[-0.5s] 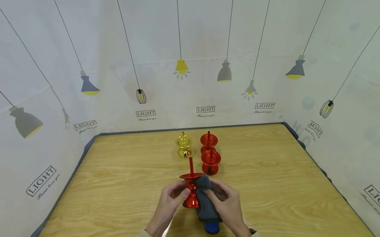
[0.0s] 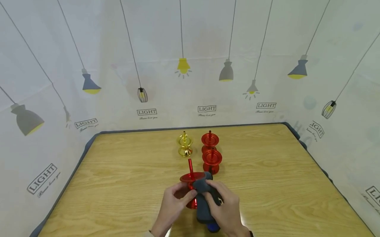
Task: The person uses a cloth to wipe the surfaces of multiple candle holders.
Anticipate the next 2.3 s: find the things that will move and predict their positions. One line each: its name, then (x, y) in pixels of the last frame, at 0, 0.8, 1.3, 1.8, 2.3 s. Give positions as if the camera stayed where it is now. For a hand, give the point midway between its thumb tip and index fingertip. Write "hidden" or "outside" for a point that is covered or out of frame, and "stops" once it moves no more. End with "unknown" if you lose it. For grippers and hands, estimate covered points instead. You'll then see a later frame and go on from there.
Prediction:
red metal candle holder: (192, 186) (185, 164) stops
gray and blue cloth: (205, 203) (225, 194) (233, 197) (252, 186) (238, 198)
left hand: (197, 183) (188, 162) stops
right hand: (203, 183) (229, 173) (237, 176) (251, 167) (227, 177)

